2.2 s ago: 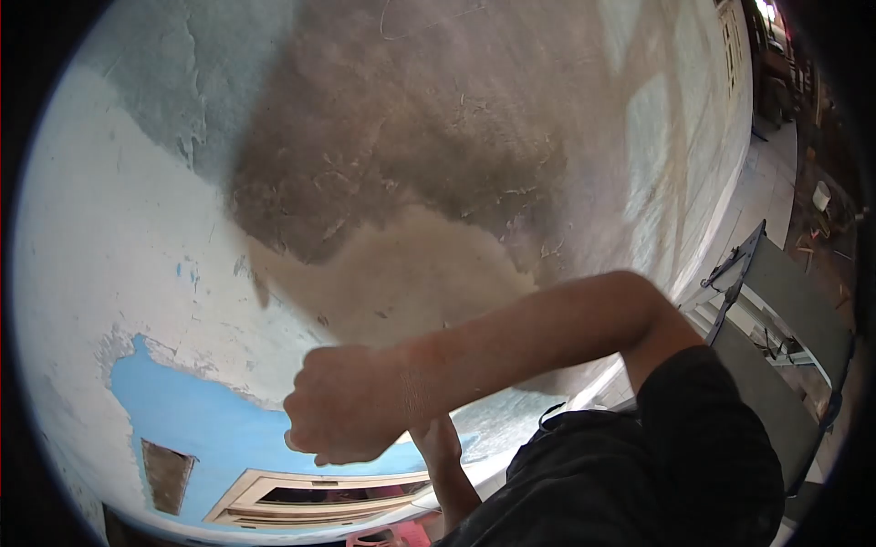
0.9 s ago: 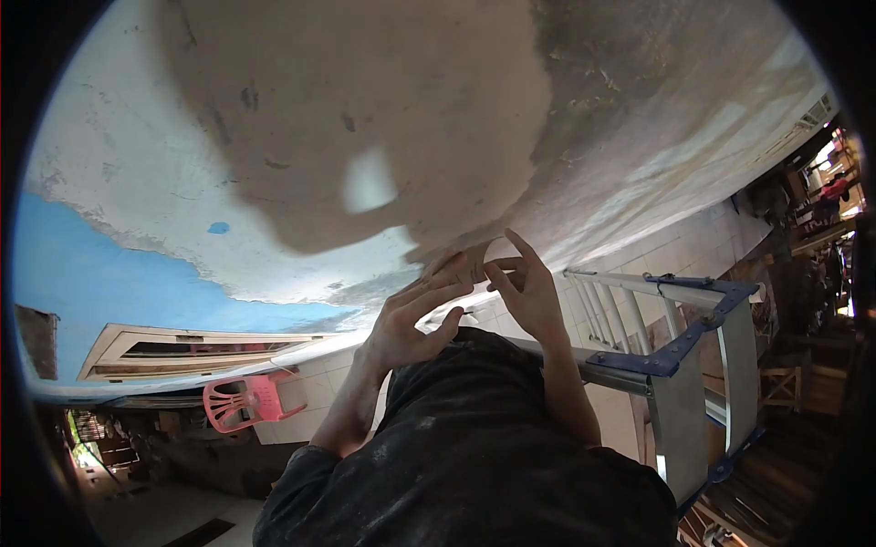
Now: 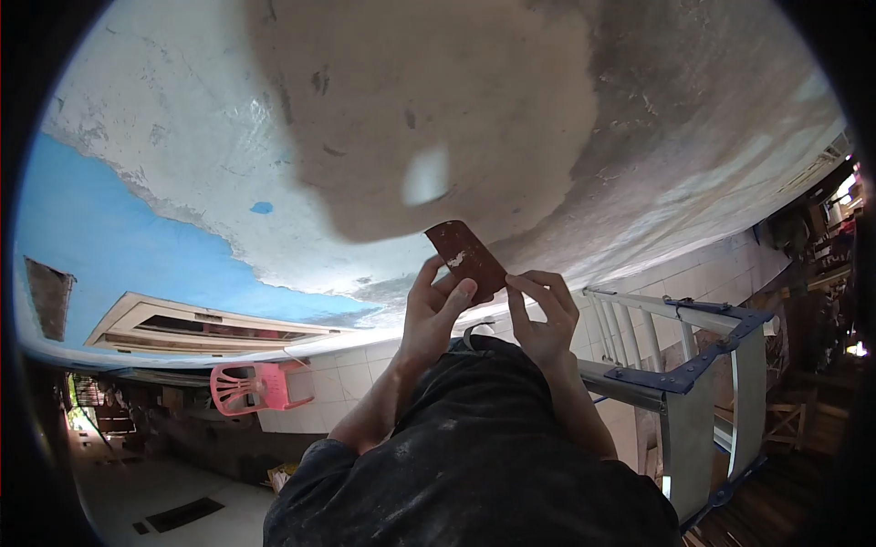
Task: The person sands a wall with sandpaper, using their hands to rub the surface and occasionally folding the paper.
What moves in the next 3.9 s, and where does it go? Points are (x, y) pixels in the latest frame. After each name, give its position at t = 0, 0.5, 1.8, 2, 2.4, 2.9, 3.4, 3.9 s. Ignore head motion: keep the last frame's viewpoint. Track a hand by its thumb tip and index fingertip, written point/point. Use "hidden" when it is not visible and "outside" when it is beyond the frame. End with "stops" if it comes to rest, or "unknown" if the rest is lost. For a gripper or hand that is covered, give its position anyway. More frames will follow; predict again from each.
brown sandpaper sheet with beige backing: (465, 260) (500, 265) (536, 264) (519, 259) (492, 264) (490, 282) (470, 242) (458, 219)
left hand: (467, 279)/(458, 251) (497, 297)/(495, 275) (499, 288)/(516, 275) (497, 291)/(510, 279) (489, 280)/(470, 235) (489, 280)/(454, 239) (447, 241)/(405, 201) (456, 252)/(443, 200)
right hand: (515, 288)/(515, 277) (517, 286)/(514, 273) (576, 252)/(553, 236) (549, 261)/(535, 250) (520, 285)/(522, 261) (522, 280)/(524, 255) (480, 312)/(487, 283) (447, 243)/(450, 202)

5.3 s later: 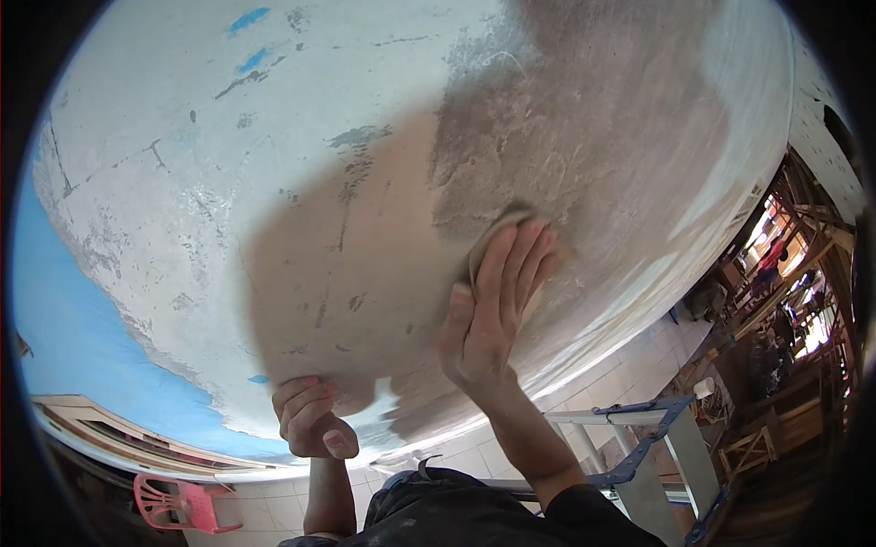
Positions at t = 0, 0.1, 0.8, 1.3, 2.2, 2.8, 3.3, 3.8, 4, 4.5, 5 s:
brown sandpaper sheet with beige backing: (501, 249) (517, 214) (476, 284) (475, 277) (492, 225) (499, 220) (479, 301) (472, 307) (482, 258) (478, 262) (480, 203)
left hand: (330, 436)/(325, 401) (324, 437)/(323, 401) (308, 432)/(318, 408) (309, 436)/(320, 412) (309, 431)/(320, 405) (300, 434)/(317, 409) (288, 429)/(308, 409) stops
right hand: (460, 288)/(506, 226) (468, 268)/(517, 201) (444, 308)/(482, 249) (441, 309)/(473, 247) (428, 265)/(456, 188) (424, 250)/(449, 171) (424, 322)/(448, 272) (419, 335)/(438, 293) (422, 298)/(450, 242) (415, 300)/(439, 242) (405, 267)/(441, 196)

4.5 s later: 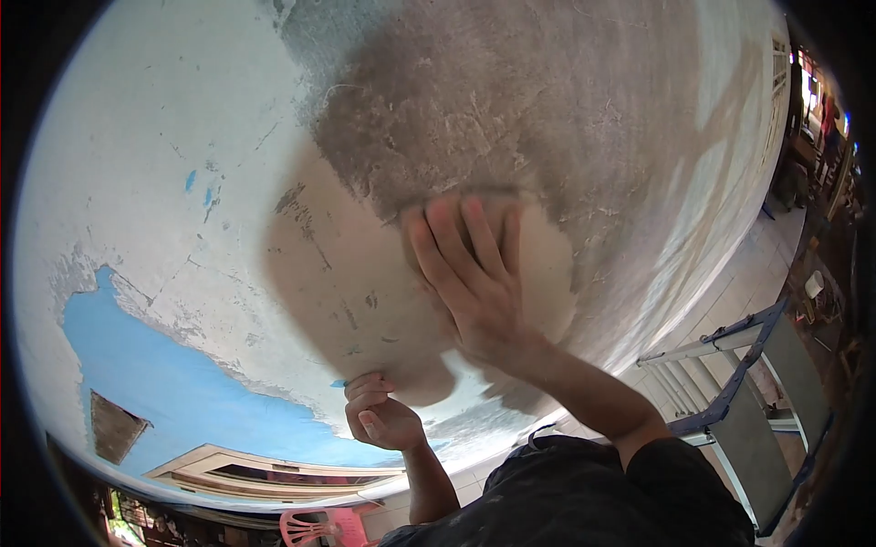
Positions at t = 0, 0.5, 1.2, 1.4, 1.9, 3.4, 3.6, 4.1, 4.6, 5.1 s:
brown sandpaper sheet with beige backing: (463, 232) (426, 186) (497, 256) (489, 223) (495, 200) (501, 224) (505, 192) (488, 229) (549, 181) (548, 248)
left hand: (358, 416)/(379, 397) (357, 417)/(380, 399) (359, 420)/(381, 402) (359, 420)/(382, 401) (361, 420)/(385, 403) (368, 434)/(388, 400) (367, 432)/(388, 401) (366, 433)/(388, 401) (371, 430)/(391, 403) (386, 400)/(400, 393)
right hand: (423, 283)/(414, 231) (392, 261)/(381, 199) (443, 298)/(447, 247) (439, 285)/(447, 218) (454, 258)/(456, 192) (466, 268)/(473, 207) (461, 239)/(478, 172) (457, 274)/(460, 212) (495, 222)/(514, 161) (537, 296)/(535, 244)

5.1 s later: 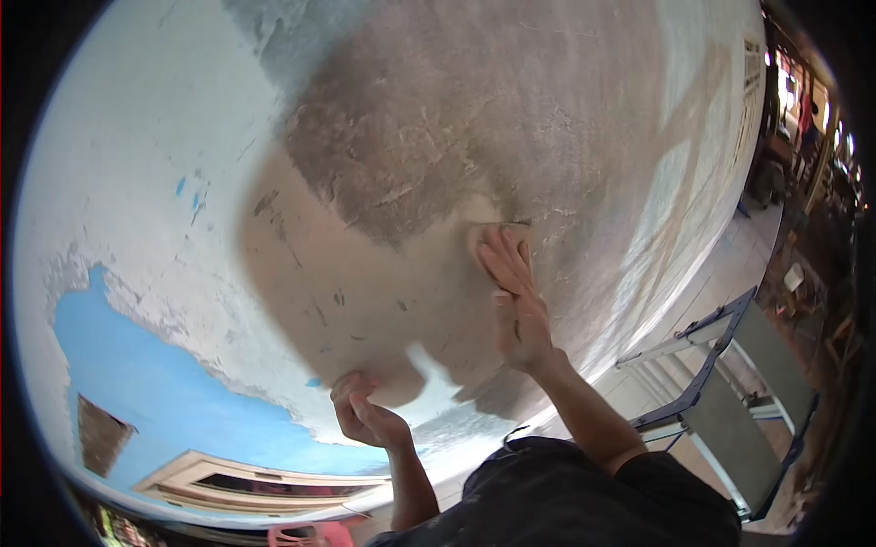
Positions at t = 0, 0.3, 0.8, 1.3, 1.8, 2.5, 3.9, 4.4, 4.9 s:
brown sandpaper sheet with beige backing: (501, 246) (547, 302) (503, 355) (517, 380) (524, 391) (478, 370) (430, 251) (428, 244) (439, 257)
left hand: (357, 396)/(371, 390) (467, 380)/(465, 372) (499, 367)/(492, 350) (488, 383)/(485, 370) (529, 419)/(525, 390) (465, 388)/(476, 360) (411, 301)/(417, 267) (416, 304)/(416, 263) (430, 308)/(432, 274)
right hand: (492, 292)/(489, 243) (588, 300)/(558, 287) (507, 395)/(504, 353) (529, 382)/(530, 375) (537, 390)/(539, 396) (541, 377)/(528, 376) (416, 298)/(400, 247) (422, 291)/(414, 231) (434, 309)/(427, 248)

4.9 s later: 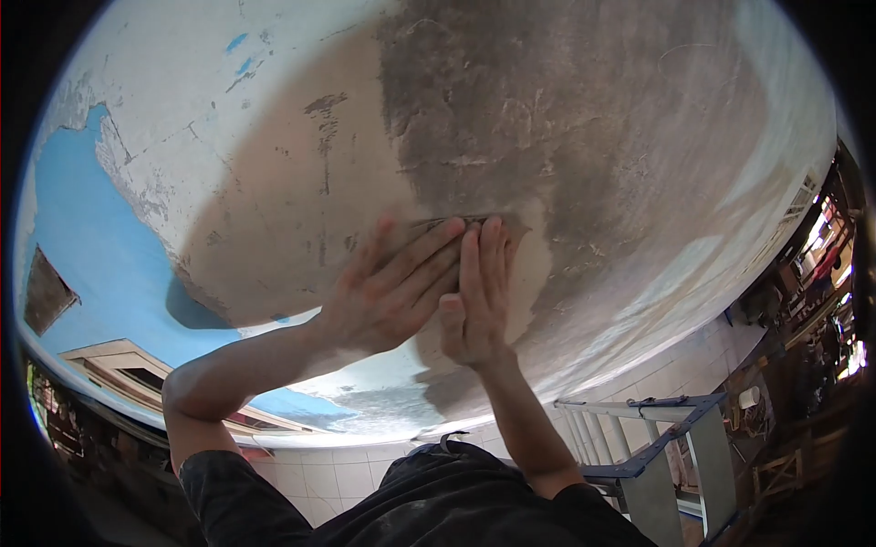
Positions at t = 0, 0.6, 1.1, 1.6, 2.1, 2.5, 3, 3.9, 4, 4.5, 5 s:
brown sandpaper sheet with beige backing: (472, 243) (477, 232) (482, 217) (482, 212) (484, 241) (493, 244) (475, 232) (482, 225) (478, 234) (497, 212) (509, 187)
left hand: (438, 290)/(456, 256) (444, 274)/(468, 234) (449, 255)/(473, 218) (453, 251)/(474, 206) (450, 289)/(480, 257) (463, 327)/(487, 296) (442, 286)/(472, 248) (458, 278)/(477, 234) (459, 280)/(478, 239) (480, 263)/(501, 219) (485, 247)/(508, 199)
right hand: (448, 295)/(466, 230) (447, 285)/(470, 206) (456, 276)/(476, 197) (458, 269)/(483, 189) (491, 303)/(533, 269) (502, 287)/(525, 247) (485, 255)/(508, 253) (491, 248)/(508, 281) (489, 252)/(506, 283) (502, 238)/(516, 268) (507, 218)/(523, 250)

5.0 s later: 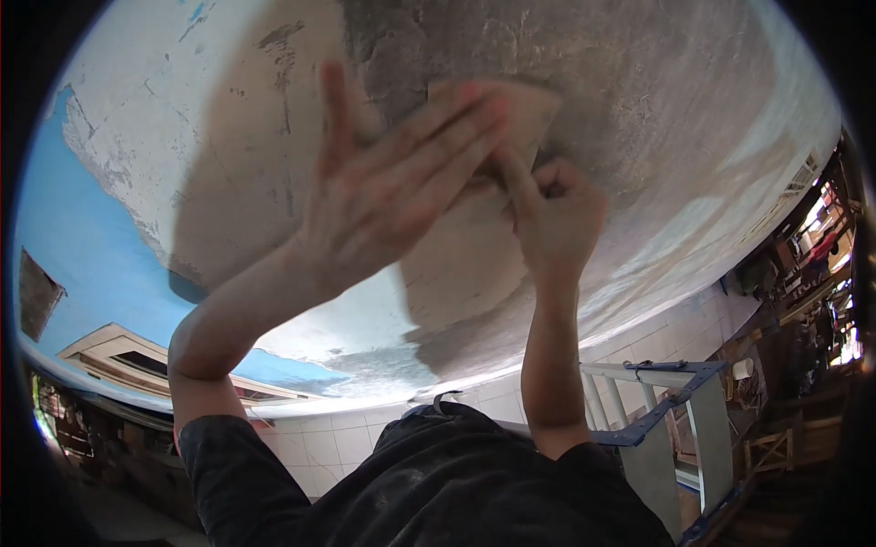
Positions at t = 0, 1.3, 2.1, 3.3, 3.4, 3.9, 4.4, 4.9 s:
brown sandpaper sheet with beige backing: (495, 123) (462, 198) (554, 209) (528, 194) (531, 190) (551, 171) (544, 180) (545, 156)
left hand: (470, 189)/(494, 134) (443, 255)/(467, 221) (363, 318)/(345, 280) (297, 314)/(294, 269) (298, 314)/(294, 269) (295, 313)/(300, 269) (294, 312)/(297, 271) (305, 309)/(297, 278)
right hand: (495, 158)/(513, 194) (499, 235)/(539, 223) (513, 217)/(571, 173) (465, 209)/(511, 163) unknown

